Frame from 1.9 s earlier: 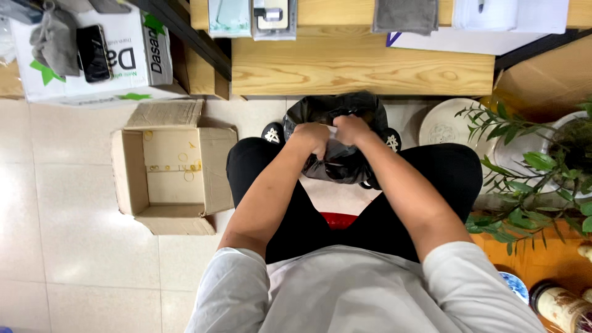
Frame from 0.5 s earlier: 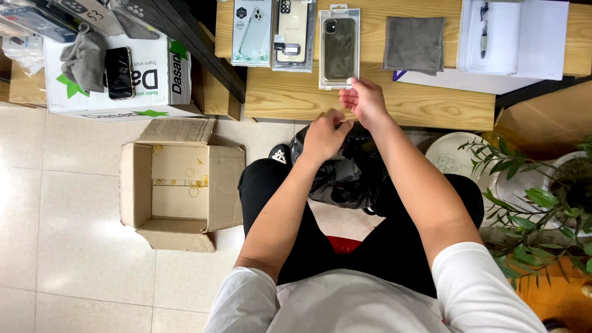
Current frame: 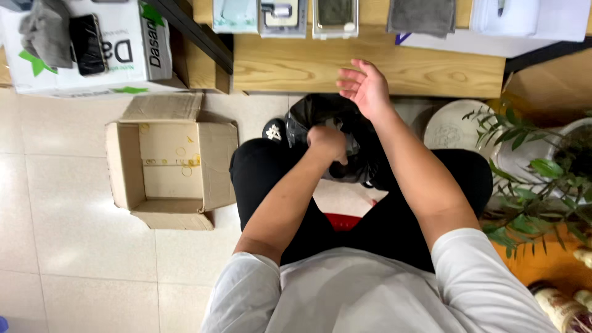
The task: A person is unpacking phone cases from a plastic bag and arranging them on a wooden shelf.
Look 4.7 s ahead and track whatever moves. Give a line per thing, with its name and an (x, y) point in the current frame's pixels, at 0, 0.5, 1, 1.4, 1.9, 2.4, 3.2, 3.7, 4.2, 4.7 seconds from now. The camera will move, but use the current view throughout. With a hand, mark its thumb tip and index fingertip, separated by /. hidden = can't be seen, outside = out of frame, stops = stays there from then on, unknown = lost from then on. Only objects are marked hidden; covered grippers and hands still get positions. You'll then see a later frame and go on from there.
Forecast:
black plastic bag: (335, 139) (342, 131) (343, 132) (341, 151) stops
stack of packaged clear magnetic cases: hidden hidden (350, 145) (377, 112) (356, 73) (370, 67) (368, 63) (388, 59) (355, 81) (343, 78)
left hand: (349, 165)/(335, 148) (331, 160)/(321, 148) (343, 149)/(326, 143) (367, 92)/(365, 128) (350, 108)/(350, 85) (350, 90)/(334, 57) (357, 88)/(329, 62) (302, 60)/(320, 49) (334, 81)/(313, 48) (333, 78)/(308, 46)
right hand: (362, 64)/(351, 62) (351, 150)/(358, 132) (352, 136)/(357, 138) (404, 126)/(407, 95) (368, 142)/(398, 120) (397, 106)/(400, 88) (402, 101)/(403, 87) (433, 92)/(433, 82) (365, 120)/(371, 90) (415, 62)/(408, 56)

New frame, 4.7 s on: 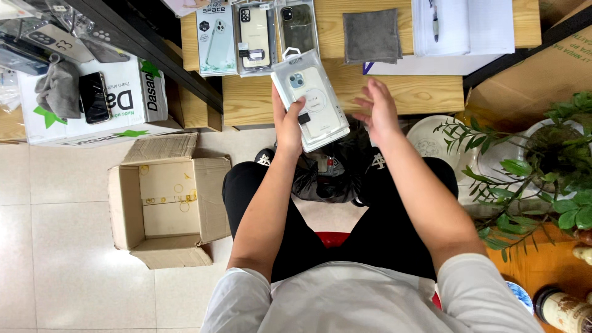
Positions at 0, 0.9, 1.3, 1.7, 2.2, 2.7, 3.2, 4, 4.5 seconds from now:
stack of packaged clear magnetic cases: (311, 100) (317, 105) (318, 101) (318, 100) (318, 101) (322, 92) (352, 52) (338, 27) (340, 36)
open notebook with pen: (462, 27) (462, 27) (466, 19) (491, 20) (487, 18) stops
folded gray cloth: (372, 36) (372, 36) (372, 36) (372, 36) (378, 32) (412, 27) stops
left hand: (301, 100)/(279, 78) (307, 103)/(285, 77) (308, 104)/(286, 75) (309, 103)/(284, 77) (311, 101)/(287, 77) (317, 92)/(283, 68) (321, 85)/(303, 76) (299, 67)/(292, 62) (299, 83)/(298, 77)
right hand: (370, 81)/(366, 78) (384, 60)/(393, 50) (439, 20)/(468, 1) (475, 23)/(499, 10) (346, 55)/(352, 36) (361, 50)/(367, 38) (361, 68)/(371, 56) (350, 43)/(356, 36) (379, 50)/(383, 58)

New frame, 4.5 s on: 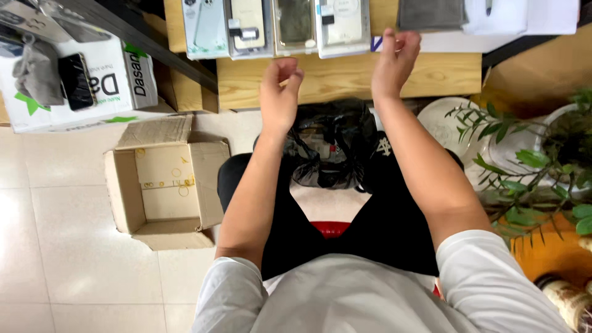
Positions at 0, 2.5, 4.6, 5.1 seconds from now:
packaged cream case with red label: hidden (334, 124) (329, 143) (220, 103)
left hand: (298, 71)/(296, 64) (210, 329)/outside (320, 140)/(313, 135) (211, 106)/(209, 109)
right hand: (391, 31)/(395, 40) (355, 91)/(355, 86) unknown

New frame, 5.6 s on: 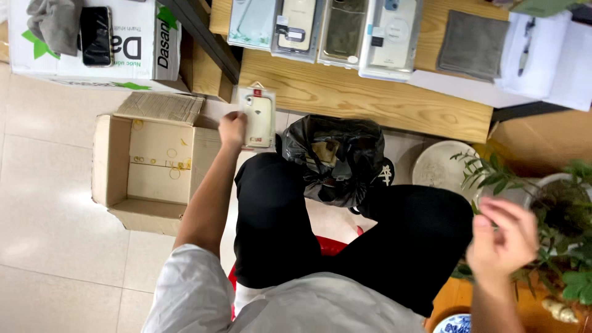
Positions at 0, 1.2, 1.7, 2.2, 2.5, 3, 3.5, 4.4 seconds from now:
black plastic bag: (333, 159) (333, 150) (333, 150) (348, 136) (352, 152) (350, 218) stops
packaged cream case with red label: (256, 118) (257, 79) stops
stack of packaged cases with gold ring case: hidden (322, 150) (313, 149) (309, 159) (318, 146) (365, 171) (366, 157) (364, 133)
left hand: (242, 115)/(246, 115) (304, 125)/(314, 113) (291, 147)/(302, 140) (332, 171)/(336, 168) (325, 164)/(326, 158) (357, 162)/(349, 124) (355, 141)/(361, 128) (334, 111)/(334, 106)
right hand: (485, 212)/(487, 205) (325, 167)/(329, 158) (317, 151)/(324, 161) (317, 152)/(321, 160) (320, 154)/(325, 153) (388, 170)/(388, 153) (409, 117)/(391, 120) (370, 127)/(378, 113)

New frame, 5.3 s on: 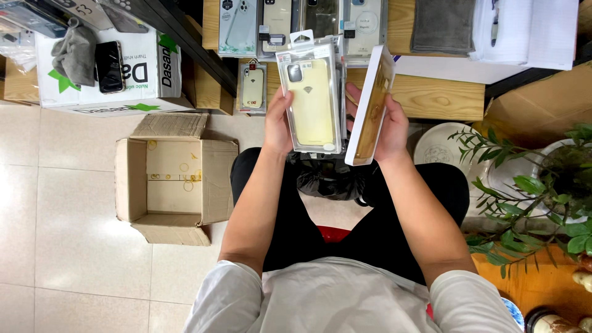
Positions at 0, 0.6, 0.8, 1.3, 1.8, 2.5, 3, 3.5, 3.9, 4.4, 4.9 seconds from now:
stack of packaged cases with gold ring case: (370, 106) (361, 112) (348, 114) (340, 120) (383, 98) (391, 111) (331, 164) (366, 119) (310, 121) (292, 99) (283, 96)
black Samsung case in plastic sleeve: hidden hidden hidden hidden (312, 102) (347, 92) (332, 98) (301, 78) (223, 72) (224, 76) (231, 66)
cream case in white-backed box: hidden hidden hidden hidden (288, 48) (293, 89) (311, 77) (294, 129) (261, 113) (260, 119) (264, 113)
left hand: (289, 91)/(297, 77) (301, 98)/(307, 85) (309, 100)/(313, 87) (299, 109)/(320, 87) (296, 96)/(277, 71) (293, 91)/(271, 69) (291, 104)/(318, 106) (284, 95)/(287, 94) (221, 97)/(225, 98) (219, 104)/(222, 107) (224, 94)/(227, 97)
right hand: (387, 96)/(361, 84) (380, 102)/(370, 88) (368, 104)/(363, 87) (354, 105)/(351, 93) (408, 92)/(392, 80) (416, 97)/(402, 73) (348, 167)/(338, 154) (380, 108)/(369, 93) (318, 107)/(320, 111) (298, 85)/(305, 91) (285, 99)/(306, 91)

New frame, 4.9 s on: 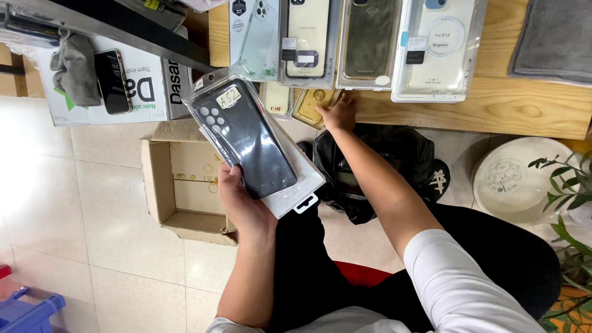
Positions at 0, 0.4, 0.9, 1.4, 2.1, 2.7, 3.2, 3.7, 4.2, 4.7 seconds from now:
stack of packaged cases with gold ring case: (315, 105) (312, 104) (302, 119) stops
black Samsung case in plastic sleeve: (243, 137) (246, 136) (266, 132) (282, 129) (311, 35) (303, 34) (307, 37) stops
cream case in white-backed box: (289, 185) (293, 185) (292, 188) (294, 179) (270, 145) (276, 139) (322, 187) (382, 166) (348, 170) (317, 123)
left hand: (236, 165)/(240, 166) (237, 165)/(241, 167) (258, 157)/(264, 155) (266, 141)/(270, 138) (263, 141)/(257, 128) (267, 152)/(248, 138) (305, 201)/(301, 214) (325, 180)/(311, 152) (340, 175)/(324, 154) (414, 227)/(415, 201)
right hand: (317, 106)/(344, 94) (324, 104)/(334, 88) (339, 133)/(331, 141) (309, 154)/(315, 143) (318, 66)/(335, 51) (312, 87)/(302, 64) (367, 157)/(347, 156) (394, 197)/(395, 163) (352, 198)/(357, 174) (320, 147)/(333, 124)

